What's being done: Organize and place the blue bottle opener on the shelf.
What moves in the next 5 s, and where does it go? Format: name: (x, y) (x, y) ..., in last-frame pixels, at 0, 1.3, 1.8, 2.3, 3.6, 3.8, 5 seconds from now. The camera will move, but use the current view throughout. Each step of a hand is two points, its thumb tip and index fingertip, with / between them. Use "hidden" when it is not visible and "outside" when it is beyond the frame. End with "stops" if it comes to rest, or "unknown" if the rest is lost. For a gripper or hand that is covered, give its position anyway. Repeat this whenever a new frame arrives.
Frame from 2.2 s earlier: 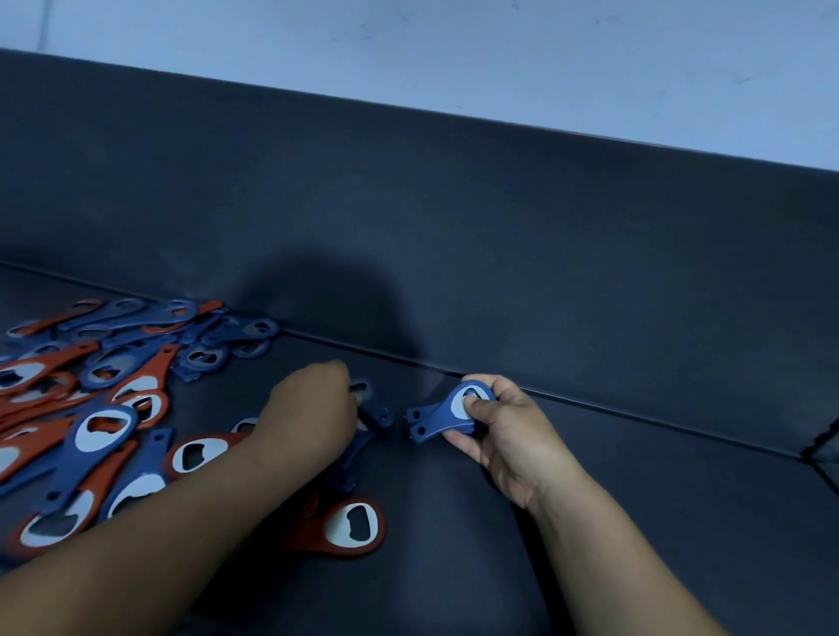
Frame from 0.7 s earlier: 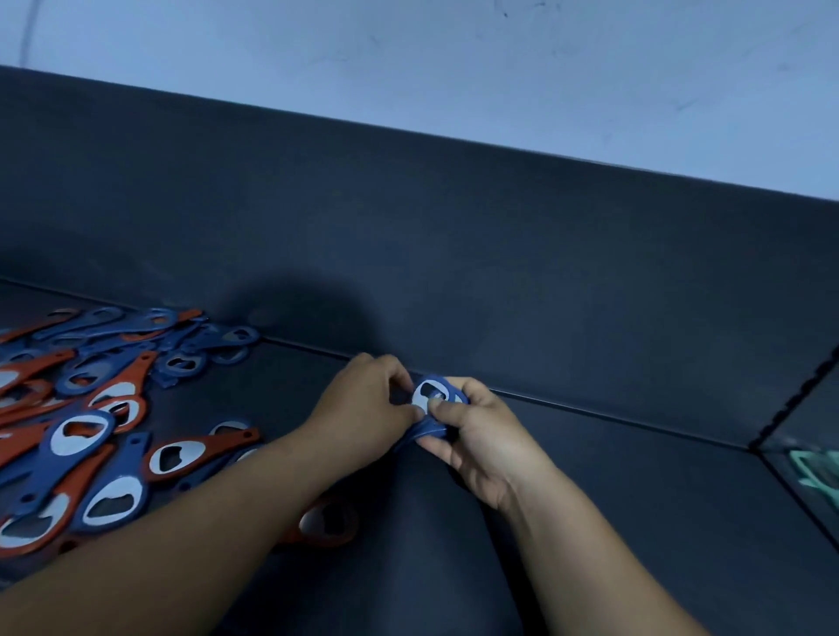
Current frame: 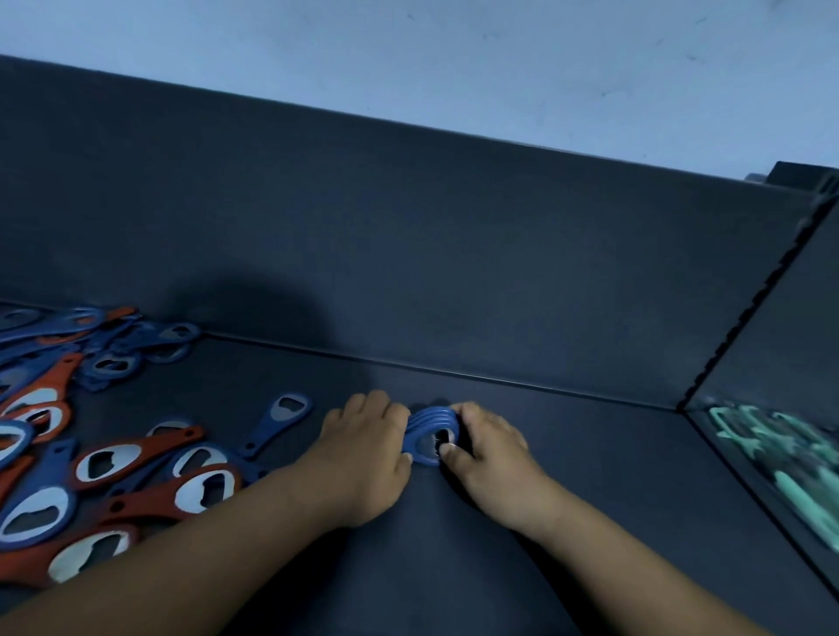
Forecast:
stack of blue bottle openers: (427, 435) (436, 425) (550, 426) (617, 425) stops
stack of blue bottle openers: (277, 421) (277, 421) (277, 421) (277, 421) (277, 421) (277, 421) (261, 394)
left hand: (416, 441)/(413, 413) (429, 433)/(423, 429) (563, 474)/(540, 389) (633, 459)/(656, 432) (577, 421)/(578, 364) (479, 404)/(474, 346) (136, 344)/(145, 337)
right hand: (440, 440)/(437, 416) (455, 428)/(441, 407) (567, 415)/(557, 406) (619, 409)/(609, 403) (598, 378)/(585, 356) (523, 389)/(506, 363) (248, 409)/(269, 391)

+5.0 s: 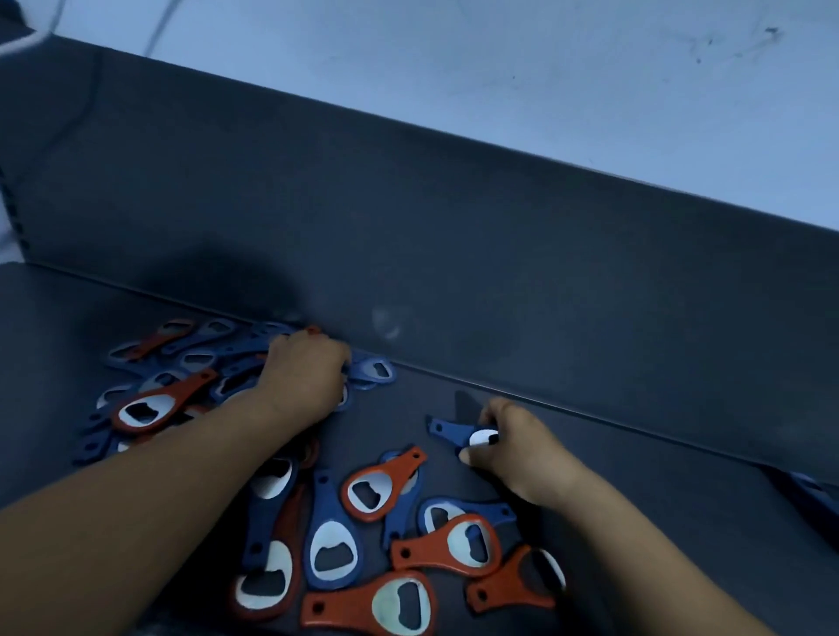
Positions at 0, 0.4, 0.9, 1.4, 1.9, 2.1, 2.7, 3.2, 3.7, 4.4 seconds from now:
stack of blue bottle openers: (465, 435) (505, 441) (523, 441) (509, 431) (487, 421) (513, 416) (522, 419) (525, 418) (520, 416) (526, 432)
left hand: (342, 370)/(344, 362) (434, 411)/(441, 395) (518, 526)/(499, 487) (507, 380)/(504, 380) (411, 396)/(369, 369) (450, 414)/(432, 400) (412, 412)/(423, 394) (408, 406)/(412, 393) (382, 442)/(386, 412) (483, 414)/(476, 394)
right hand: (462, 452)/(486, 436) (503, 385)/(469, 415) (534, 430)/(518, 418) (510, 421)/(489, 412) (505, 425)/(489, 400) (527, 421)/(513, 394) (536, 422)/(526, 397) (537, 421)/(527, 398) (532, 422)/(520, 396) (545, 393)/(510, 403)

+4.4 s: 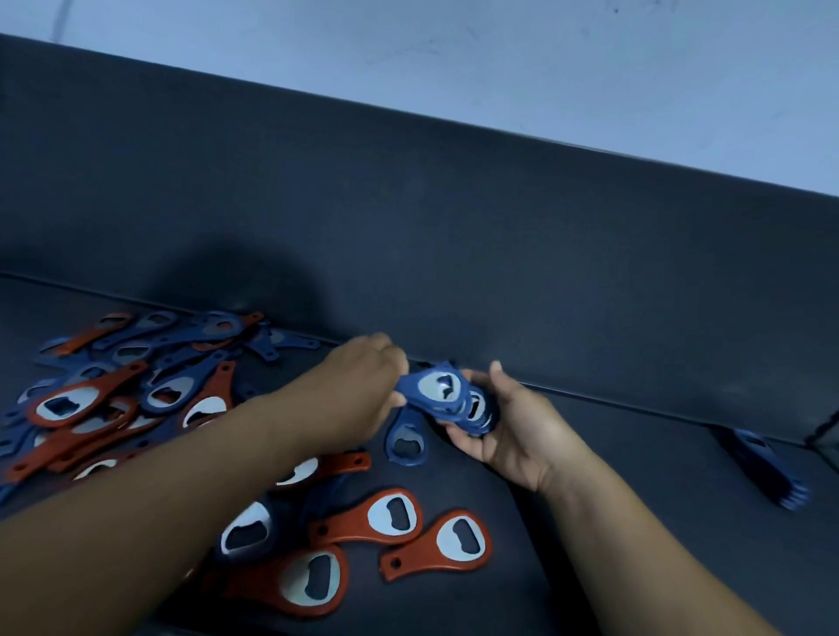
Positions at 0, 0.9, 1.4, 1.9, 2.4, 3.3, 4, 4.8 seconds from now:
stack of blue bottle openers: (465, 404) (507, 404) (490, 420) (511, 431) (517, 418) (517, 416) (510, 411) (525, 406)
blue bottle opener: (406, 438) (460, 436) hidden hidden hidden hidden hidden hidden
left hand: (412, 388)/(407, 368) (426, 441)/(427, 431) (467, 438)/(456, 380) (498, 431)/(493, 408) (499, 414)/(495, 404) (498, 419)/(515, 384) (504, 413)/(496, 407) (511, 412)/(494, 417)
right hand: (479, 364)/(447, 376) (502, 402)/(502, 378) (484, 438)/(480, 402) (506, 446)/(512, 405) (516, 419)/(517, 409) (514, 426)/(515, 387) (507, 418)/(500, 387) (525, 410)/(511, 391)

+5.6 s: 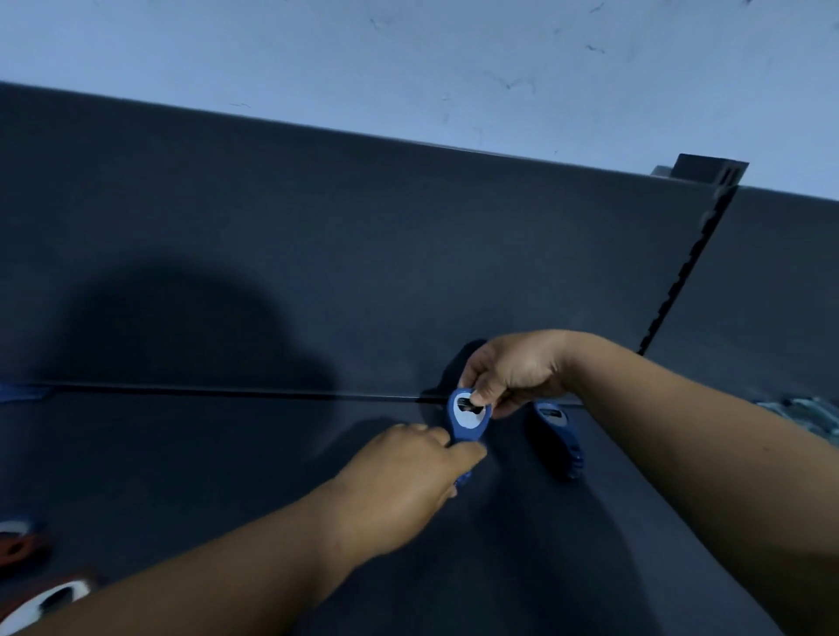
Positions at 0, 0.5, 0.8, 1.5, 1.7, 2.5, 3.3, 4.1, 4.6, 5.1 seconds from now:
stack of blue bottle openers: (467, 426) (483, 424) stops
stack of blue bottle openers: hidden hidden hidden hidden hidden outside outside (20, 372) outside outside
left hand: (464, 469)/(492, 424) (499, 455)/(514, 405) (504, 455)/(515, 407) (453, 433)/(450, 364) (358, 424)/(351, 350) outside outside (6, 403)/(37, 384) outside outside
right hand: (477, 406)/(463, 400) (482, 403)/(470, 396) (486, 405)/(472, 397) (459, 380)/(446, 356) (394, 394)/(381, 350) outside outside (37, 411)/(42, 387) outside outside

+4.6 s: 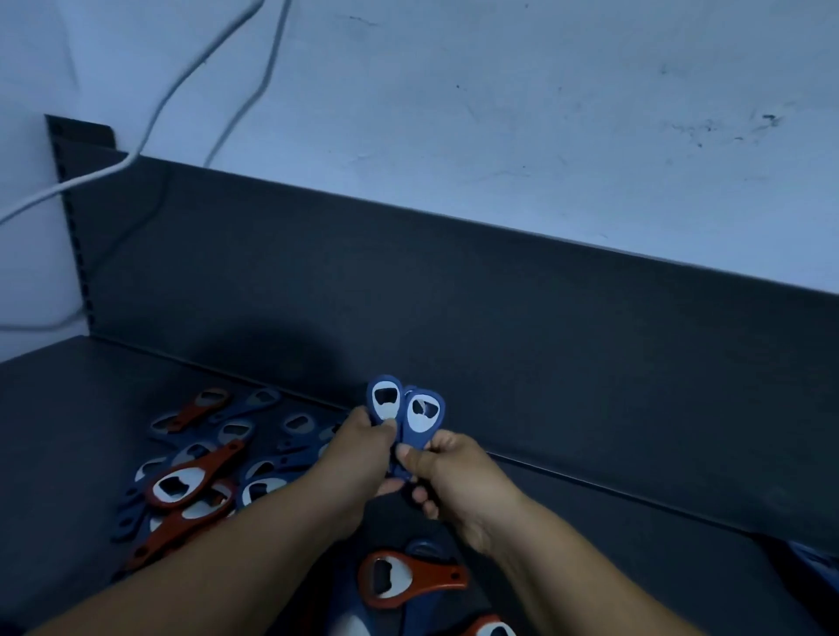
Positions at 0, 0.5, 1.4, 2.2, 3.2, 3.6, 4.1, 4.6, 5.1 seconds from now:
stack of blue bottle openers: (406, 420) (367, 407) (423, 451) (453, 456) (416, 444) (432, 452) (431, 452) (492, 470) (626, 546)
left hand: (391, 420)/(402, 412) (359, 409)/(375, 417) (356, 453)/(328, 437) (406, 404)/(397, 402) (338, 439)/(323, 426) (343, 458)/(336, 437) (384, 432)/(385, 430) (489, 491)/(471, 464) (604, 542)/(598, 513)
right hand: (395, 449)/(400, 456) (342, 446)/(365, 454) (435, 438)/(425, 411) (471, 452)/(453, 430) (438, 440)/(419, 427) (455, 449)/(437, 434) (454, 412)/(436, 430) (489, 478)/(487, 460) (609, 553)/(621, 510)

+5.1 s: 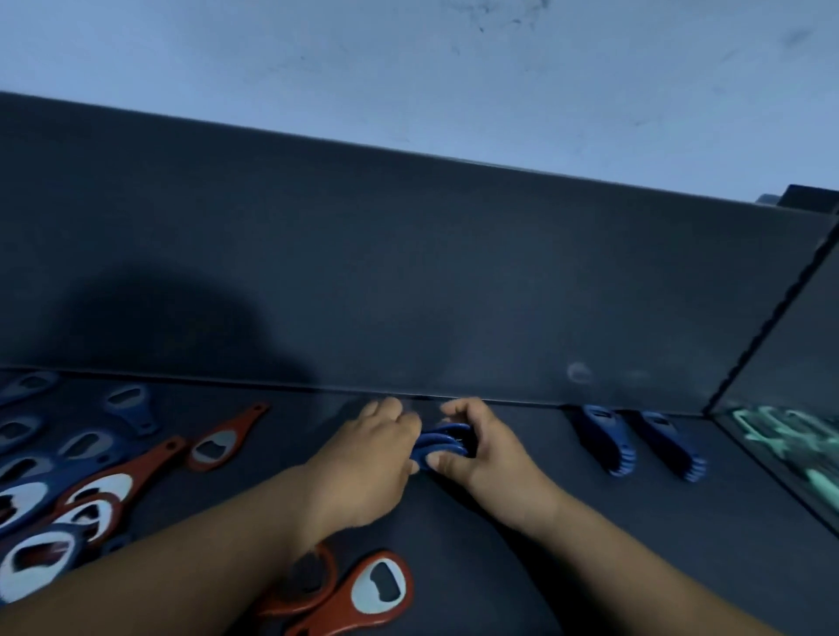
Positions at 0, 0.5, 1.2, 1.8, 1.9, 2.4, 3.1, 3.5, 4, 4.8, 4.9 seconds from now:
stack of blue bottle openers: (442, 445) (450, 448) (456, 447) (450, 439) (451, 439) (451, 438) (551, 424) (551, 426) (556, 436) hidden hidden
left hand: (426, 446)/(425, 421) (441, 467)/(430, 448) (443, 446)/(445, 414) (440, 440)/(444, 417) (437, 439)/(443, 423) (446, 436)/(442, 428) (546, 459)/(562, 422) (575, 448)/(580, 406) (565, 450)/(566, 379) (106, 412)/(78, 375) (51, 417)/(18, 390)
right hand: (428, 455)/(438, 414) (442, 473)/(443, 402) (455, 462)/(459, 419) (459, 445)/(449, 398) (467, 441)/(453, 406) (462, 441)/(450, 411) (561, 405)/(546, 404) (548, 404)/(531, 399) (548, 394)/(532, 383) (218, 431)/(215, 387) (172, 429)/(181, 389)

